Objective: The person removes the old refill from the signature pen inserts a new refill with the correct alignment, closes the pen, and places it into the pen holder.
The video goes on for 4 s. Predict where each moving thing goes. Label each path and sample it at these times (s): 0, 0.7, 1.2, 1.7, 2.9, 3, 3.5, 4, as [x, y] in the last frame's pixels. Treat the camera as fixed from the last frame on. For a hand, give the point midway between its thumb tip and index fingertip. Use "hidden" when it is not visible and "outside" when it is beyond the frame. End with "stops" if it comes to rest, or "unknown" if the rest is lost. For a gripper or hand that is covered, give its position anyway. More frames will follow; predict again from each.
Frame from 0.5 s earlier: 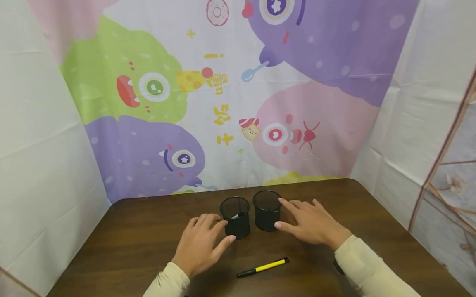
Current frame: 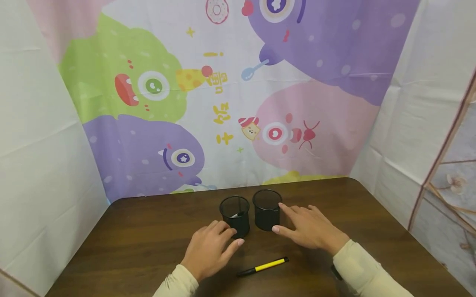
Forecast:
yellow pen barrel: [271, 264] [271, 264] [271, 264] [271, 264] [269, 261] [269, 261] [268, 255] [266, 249]
black pen grip with refill: [246, 271] [246, 271] [246, 271] [249, 271] [249, 267] [249, 267] [247, 261] [246, 254]
left hand: [237, 234] [248, 245] [250, 252] [248, 262] [245, 263] [245, 263] [245, 258] [245, 250]
right hand: [273, 212] [274, 218] [270, 226] [268, 230] [266, 233] [266, 234] [264, 235] [262, 237]

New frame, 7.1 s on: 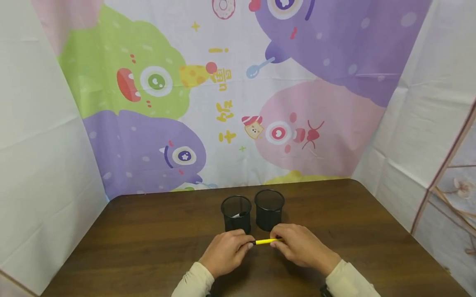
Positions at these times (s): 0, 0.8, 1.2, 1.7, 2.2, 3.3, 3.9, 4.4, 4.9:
right hand: [268, 240] [268, 237] [267, 238] [265, 239] [262, 237] stops

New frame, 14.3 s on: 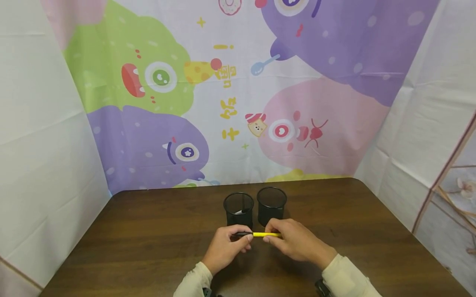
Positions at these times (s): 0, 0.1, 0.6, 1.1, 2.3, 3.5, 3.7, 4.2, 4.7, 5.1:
yellow pen barrel: [269, 234] [270, 234] [270, 234] [264, 234] [273, 233] [276, 233] [278, 232] [279, 232] [282, 233] [283, 236]
right hand: [263, 234] [262, 234] [263, 234] [260, 233] [265, 233] [271, 232] [272, 232] [274, 233] [276, 234] [278, 237]

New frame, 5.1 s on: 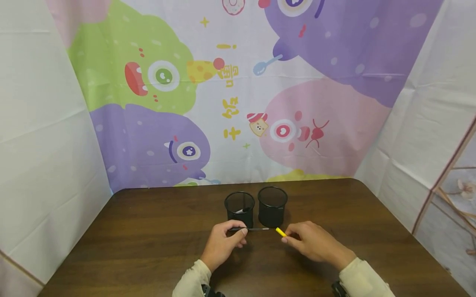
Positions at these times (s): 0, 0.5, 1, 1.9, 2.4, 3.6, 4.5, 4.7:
yellow pen barrel: [284, 235] [287, 237] [290, 240] [292, 242] [293, 245] [294, 251] [296, 255] [296, 255]
right hand: [279, 236] [281, 238] [283, 239] [286, 239] [286, 240] [282, 236] [274, 231] [270, 230]

